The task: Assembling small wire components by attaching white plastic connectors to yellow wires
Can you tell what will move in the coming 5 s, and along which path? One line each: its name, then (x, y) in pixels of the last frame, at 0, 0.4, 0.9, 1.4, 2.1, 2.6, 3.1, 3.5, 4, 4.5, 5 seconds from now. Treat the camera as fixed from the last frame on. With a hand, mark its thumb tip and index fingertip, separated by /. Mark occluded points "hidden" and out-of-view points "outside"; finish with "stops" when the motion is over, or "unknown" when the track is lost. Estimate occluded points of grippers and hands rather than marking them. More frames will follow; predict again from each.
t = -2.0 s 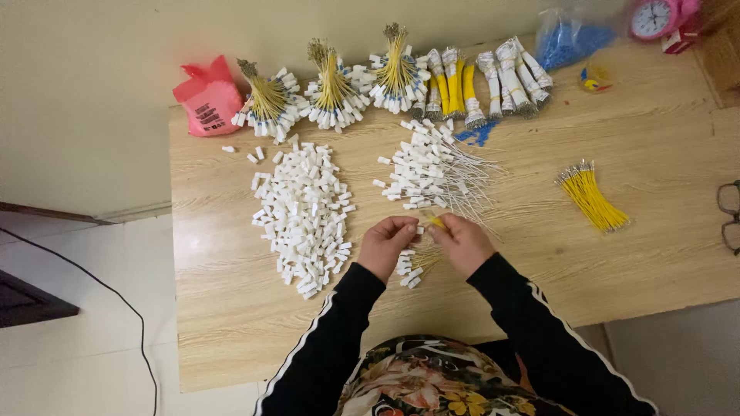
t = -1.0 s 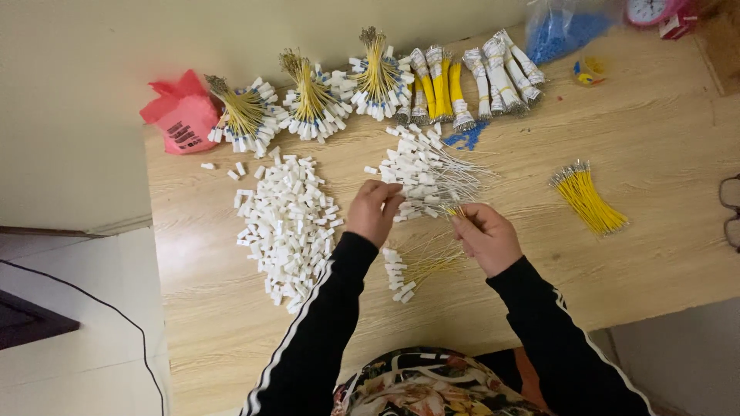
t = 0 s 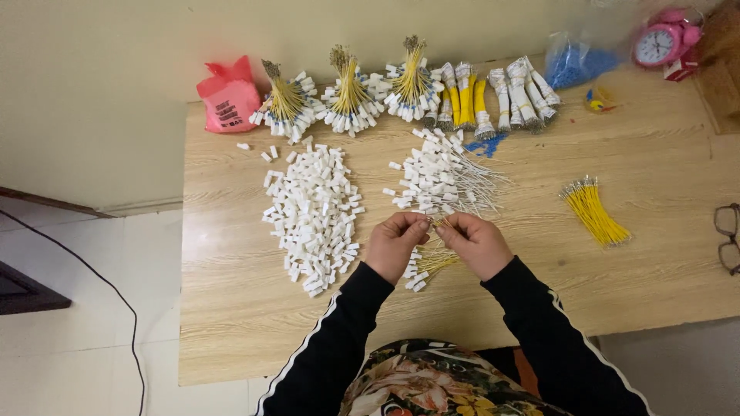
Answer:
small bunch of yellow wires: (445, 224) (457, 220) (465, 225) (460, 225) (451, 225) (514, 187) (486, 203) (494, 205) (458, 219) (453, 227) (456, 225)
white connector with wire: (427, 221) (431, 223) (430, 226) (432, 230) (434, 234) (415, 245) hidden hidden hidden hidden hidden
white connector with wire: hidden hidden hidden hidden hidden hidden hidden (430, 182) (434, 218) (431, 221) (425, 221)
left hand: (426, 224)/(427, 219) (430, 224)/(430, 222) (423, 227)/(428, 217) (425, 227)/(431, 220) (431, 230)/(433, 223) (426, 201)/(428, 190) (430, 193)/(431, 185) (431, 188)/(434, 175) (433, 222)/(433, 216) (429, 224)/(429, 223) (423, 226)/(421, 217)
right hand: (440, 230)/(441, 235) (444, 225)/(449, 226) (453, 228)/(455, 224) (445, 233)/(452, 230) (447, 233)/(450, 233) (512, 189)/(500, 192) (479, 205)/(477, 208) (486, 208)/(484, 212) (447, 224)/(450, 225) (440, 232)/(442, 226) (448, 229)/(447, 225)

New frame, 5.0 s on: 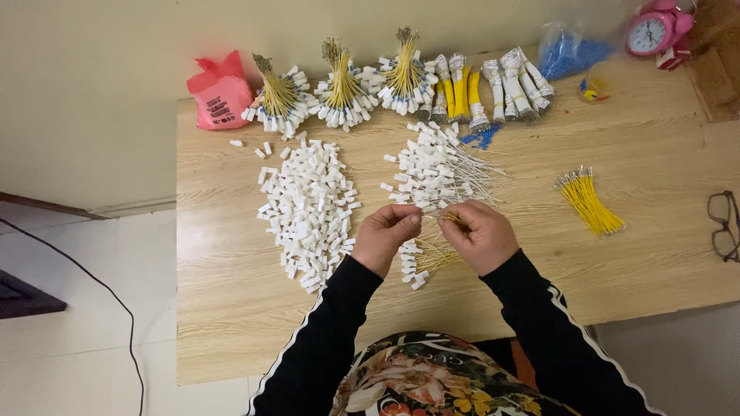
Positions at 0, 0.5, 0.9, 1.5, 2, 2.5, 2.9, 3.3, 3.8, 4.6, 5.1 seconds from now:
small bunch of yellow wires: (452, 217) (455, 222) (455, 220) (451, 222) (467, 212) (485, 201) (474, 201) (487, 203) (449, 200) (434, 208) (444, 213)
white connector with wire: (421, 214) (422, 222) (421, 222) (424, 228) (420, 246) hidden hidden hidden hidden hidden hidden
white connector with wire: hidden hidden hidden hidden hidden hidden hidden hidden (398, 179) (418, 208) (417, 211)
left hand: (419, 218)/(417, 210) (416, 215)/(420, 211) (415, 214)/(420, 210) (418, 221)/(421, 216) (429, 224)/(432, 220) (405, 204)/(404, 192) (418, 199)/(415, 186) (435, 184)/(433, 175) (394, 183)/(398, 176) (414, 208)/(416, 209) (415, 208)/(416, 212)
right hand: (443, 221)/(443, 217) (439, 223)/(441, 219) (440, 223)/(443, 219) (440, 229)/(441, 230) (459, 214)/(459, 216) (485, 200)/(481, 201) (475, 204)/(472, 206) (488, 206)/(484, 204) (452, 201)/(448, 202) (434, 211)/(433, 212) (428, 220)/(432, 209)

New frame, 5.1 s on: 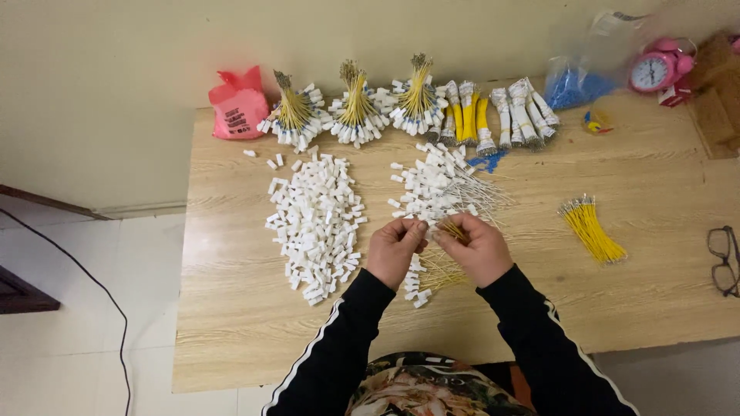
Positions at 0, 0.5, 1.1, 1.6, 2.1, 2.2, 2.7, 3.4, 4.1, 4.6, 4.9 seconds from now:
small bunch of yellow wires: (453, 231) (461, 233) (459, 236) (450, 241) (448, 238) (445, 243) (463, 236) (503, 228) (469, 225) (442, 237) (454, 228)
white connector with wire: (425, 228) (424, 230) (431, 236) (429, 245) (431, 242) (430, 247) (420, 237) hidden hidden hidden hidden
white connector with wire: hidden hidden hidden hidden hidden hidden hidden hidden (402, 204) (424, 236) (424, 237)
left hand: (424, 225)/(425, 229) (417, 228)/(415, 220) (424, 231)/(419, 226) (421, 241)/(417, 236) (424, 239)/(420, 235) (423, 244)/(419, 240) (428, 197)/(429, 189) (406, 186)/(405, 184) (400, 209)/(399, 196) (423, 241)/(425, 238) (424, 240)/(425, 241)
right hand: (437, 237)/(441, 227) (447, 234)/(451, 231) (443, 237)/(445, 236) (443, 247)/(447, 245) (441, 244)/(442, 237) (439, 246)/(442, 244) (465, 239)/(458, 234) (502, 228)/(503, 224) (466, 230)/(464, 224) (438, 242)/(438, 238) (450, 232)/(446, 234)

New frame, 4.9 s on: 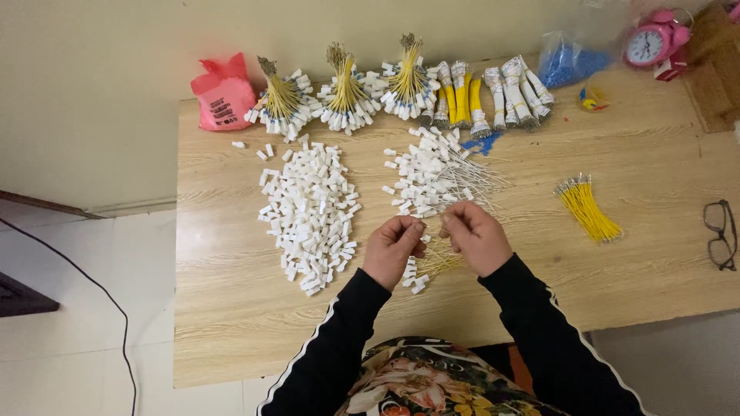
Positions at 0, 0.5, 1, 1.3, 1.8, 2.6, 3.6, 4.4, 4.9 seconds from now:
small bunch of yellow wires: (451, 213) (452, 222) (448, 225) (446, 222) (437, 236) (452, 208) (440, 214) (453, 220) (448, 222)
white connector with wire: hidden hidden hidden hidden hidden (400, 193) (422, 216) (419, 223) (418, 224)
left hand: (421, 226)/(422, 227) (415, 222)/(422, 222) (417, 224)/(422, 221) (416, 223)/(422, 221) (424, 240)/(422, 235) (403, 201)/(405, 186) (423, 217)/(425, 217) (413, 217)/(420, 215) (416, 225)/(418, 214)
right hand: (447, 217)/(443, 219) (444, 225)/(442, 222) (440, 230)/(441, 226) (435, 228)/(441, 230) (434, 242)/(435, 238) (455, 213)/(450, 214) (437, 218)/(437, 217) (445, 223)/(445, 218) (443, 225)/(443, 220)

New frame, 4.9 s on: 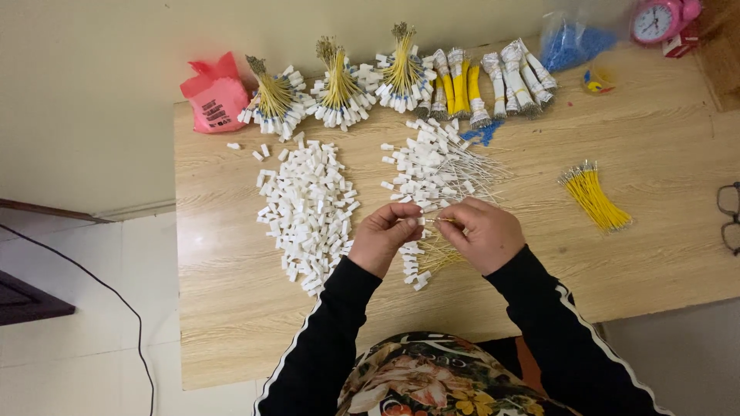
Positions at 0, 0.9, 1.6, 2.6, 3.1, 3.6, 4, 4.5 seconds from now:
white connector with wire: (417, 221) (421, 227) (426, 236) (411, 228) hidden hidden hidden hidden
white connector with wire: hidden hidden hidden hidden hidden (396, 209) (422, 218) (423, 217)
left hand: (415, 222)/(416, 211) (413, 226)/(416, 219) (418, 235)/(420, 230) (404, 207)/(406, 198) (402, 209)/(402, 198) (392, 212)/(398, 204) (424, 222)/(422, 213) (419, 220)/(423, 220)
right hand: (441, 222)/(441, 218) (443, 227)/(446, 221) (438, 236)/(438, 233) (458, 218)/(450, 211) (435, 228)/(441, 226) (444, 220)/(443, 221) (436, 228)/(434, 221) (444, 211)/(439, 211)

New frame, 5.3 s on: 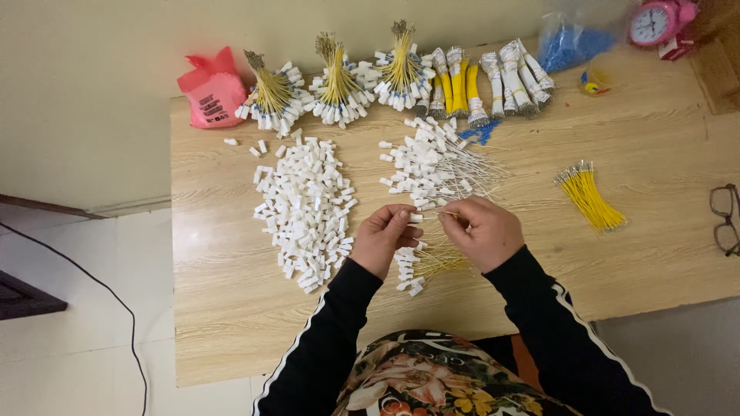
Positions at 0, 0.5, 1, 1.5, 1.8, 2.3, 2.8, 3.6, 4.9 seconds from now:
left hand: (405, 211)/(414, 210) (409, 218)/(414, 210) (415, 223)/(419, 212) (414, 224)/(418, 214) (416, 226)/(420, 215) (416, 228)/(420, 218) (416, 227)/(414, 219) (400, 199)/(400, 185) (472, 148)/(463, 139)
right hand: (443, 219)/(443, 214) (442, 219)/(444, 217) (440, 222)/(441, 221) (445, 224)/(445, 222) (441, 224)/(440, 224) (437, 229)/(439, 225) (437, 234)/(439, 233) (463, 226)/(462, 222) (487, 224)/(485, 219)

